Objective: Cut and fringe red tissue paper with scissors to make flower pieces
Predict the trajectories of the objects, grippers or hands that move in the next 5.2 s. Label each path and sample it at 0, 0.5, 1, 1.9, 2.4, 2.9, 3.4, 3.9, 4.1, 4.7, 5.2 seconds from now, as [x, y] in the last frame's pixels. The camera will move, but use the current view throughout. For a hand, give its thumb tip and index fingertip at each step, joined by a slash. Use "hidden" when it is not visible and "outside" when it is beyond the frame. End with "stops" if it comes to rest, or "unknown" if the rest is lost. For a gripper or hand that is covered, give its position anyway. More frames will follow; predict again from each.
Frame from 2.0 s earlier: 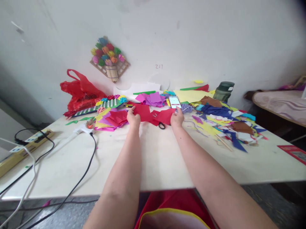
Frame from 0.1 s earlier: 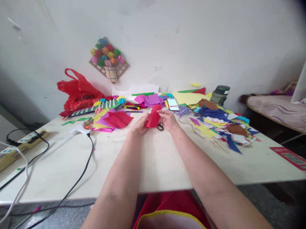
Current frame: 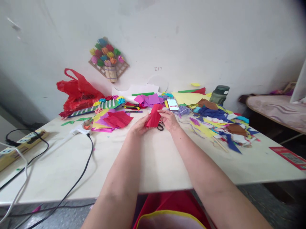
red tissue paper strip: [153, 118] [152, 118] [151, 116] [147, 115] [148, 116] [149, 117] stops
black-handled scissors: [160, 127] [160, 127] [160, 127] [162, 131] [165, 126] [171, 126] [177, 126] stops
left hand: [150, 114]/[154, 115] [149, 116]/[149, 115] [143, 112]/[143, 114] [141, 112]/[145, 110] [140, 114]/[143, 112] stops
right hand: [159, 114]/[158, 112] [161, 117]/[157, 114] [161, 114]/[161, 108] [157, 126]/[157, 121] [162, 126]/[157, 119] unknown

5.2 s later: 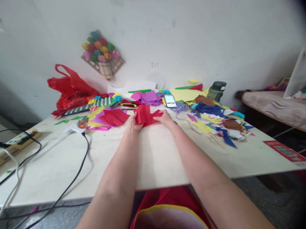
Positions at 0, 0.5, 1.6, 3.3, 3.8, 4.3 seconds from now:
left hand: [138, 112]/[141, 110] [138, 112]/[141, 110] [138, 113]/[141, 110] [138, 116]/[133, 118] [144, 117]/[139, 114] [146, 115]/[145, 114]
right hand: [156, 118]/[159, 113] [161, 119]/[160, 118] [173, 116]/[174, 115] [156, 114]/[158, 116] unknown

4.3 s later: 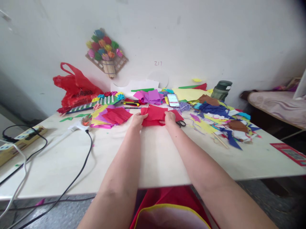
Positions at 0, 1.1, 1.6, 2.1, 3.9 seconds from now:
right hand: [165, 112]/[163, 112] [158, 109]/[159, 109] [158, 112]/[159, 113] [157, 113]/[159, 113] [157, 118]/[157, 118]

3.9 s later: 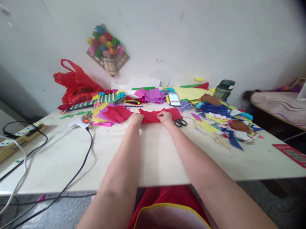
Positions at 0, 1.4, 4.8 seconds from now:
red tissue paper strip: [153, 116] [160, 115] [164, 114]
right hand: [158, 117]/[157, 116] [147, 121]/[146, 115] [148, 123]/[151, 115]

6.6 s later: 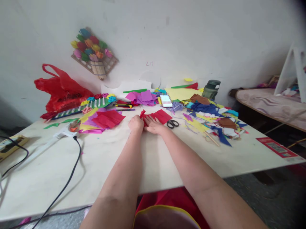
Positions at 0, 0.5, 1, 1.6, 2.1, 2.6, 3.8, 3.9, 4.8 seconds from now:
red tissue paper strip: [156, 116] [151, 119] [150, 119] [149, 118] [148, 118] [155, 116] [152, 117] [152, 117] [150, 117]
right hand: [144, 127]/[144, 118] [150, 118]/[153, 114] [149, 118]/[153, 114] [146, 123]/[151, 115] [147, 121]/[149, 113] [143, 125]/[145, 117] [169, 117]/[170, 116] [169, 117]/[170, 116] unknown

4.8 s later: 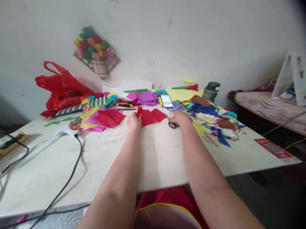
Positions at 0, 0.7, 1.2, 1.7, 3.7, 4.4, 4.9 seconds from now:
red tissue paper strip: [151, 116] [150, 116] [148, 115] hidden [140, 112] stops
black-handled scissors: hidden [170, 118] [171, 117] [165, 117] [151, 119] stops

